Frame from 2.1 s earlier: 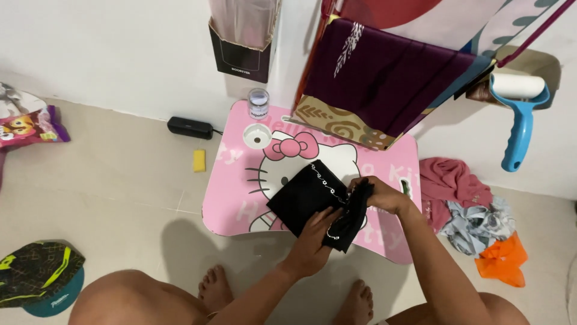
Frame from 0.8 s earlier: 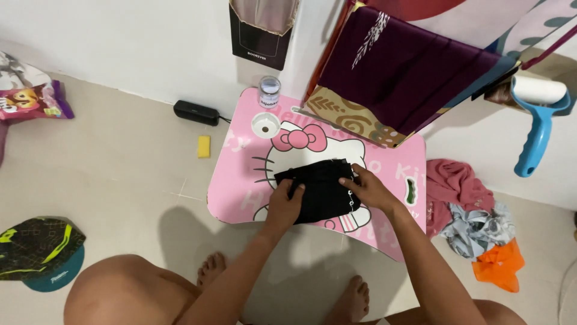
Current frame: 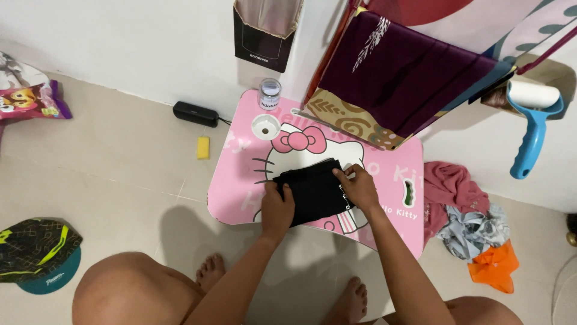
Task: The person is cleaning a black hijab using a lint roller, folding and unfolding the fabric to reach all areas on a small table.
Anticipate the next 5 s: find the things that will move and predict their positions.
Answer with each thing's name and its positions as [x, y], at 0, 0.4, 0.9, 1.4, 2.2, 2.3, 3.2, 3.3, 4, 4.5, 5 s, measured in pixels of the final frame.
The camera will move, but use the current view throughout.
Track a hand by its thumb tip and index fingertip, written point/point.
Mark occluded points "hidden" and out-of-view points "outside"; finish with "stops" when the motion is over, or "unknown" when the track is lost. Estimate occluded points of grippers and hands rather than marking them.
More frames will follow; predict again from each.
black hijab with white trim: [313, 191] [311, 191] [314, 192] [312, 190] [315, 193] [316, 190] [325, 179] [325, 180] [325, 179] [325, 180] [334, 191]
left hand: [283, 183]/[279, 188] [282, 187]/[275, 188] [289, 192]/[268, 179] [313, 194]/[295, 171] [294, 187]/[286, 174] [297, 183]/[290, 171] [296, 196]/[297, 189] [294, 193]/[295, 190] [325, 185]/[320, 160] [324, 189]/[315, 165] [334, 199]/[321, 175]
right hand: [335, 170]/[345, 177] [333, 166]/[347, 178] [351, 164]/[355, 167] [318, 183]/[319, 163] [332, 179]/[326, 165] [335, 179]/[331, 164] [350, 203]/[349, 194] [351, 202]/[350, 198] [326, 180]/[337, 159] [327, 192]/[339, 167] [381, 211]/[380, 184]

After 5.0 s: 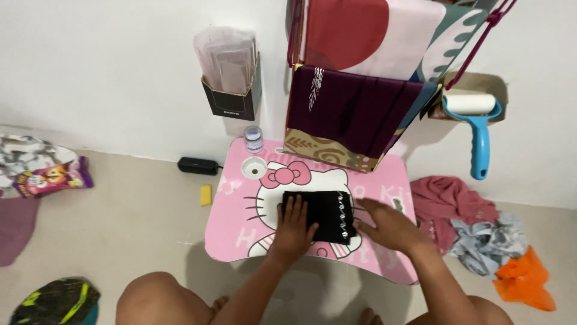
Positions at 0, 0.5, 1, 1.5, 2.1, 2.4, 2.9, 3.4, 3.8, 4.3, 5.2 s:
blue lint roller: [477, 124] [477, 124] [477, 124] [474, 122] [501, 118] [355, 208] [308, 204] [346, 205] [316, 203] [344, 207] [319, 220]
left hand: [319, 224]/[305, 203] [276, 169]/[275, 164] [252, 136]/[251, 138] [310, 230]/[315, 203] [337, 276]/[348, 241] [341, 283]/[349, 249] [339, 268]/[348, 250] [329, 270]/[336, 247] [314, 281]/[323, 251] [314, 274]/[324, 248] [313, 273]/[328, 244]
right hand: [356, 227]/[354, 203] [380, 218]/[376, 197] [363, 211]/[364, 192] [465, 139]/[495, 121] [499, 141]/[520, 125] [363, 216]/[360, 201] [321, 210]/[311, 196] [361, 212]/[351, 200] [330, 210]/[319, 196] [356, 220]/[345, 202] [317, 233]/[320, 220]

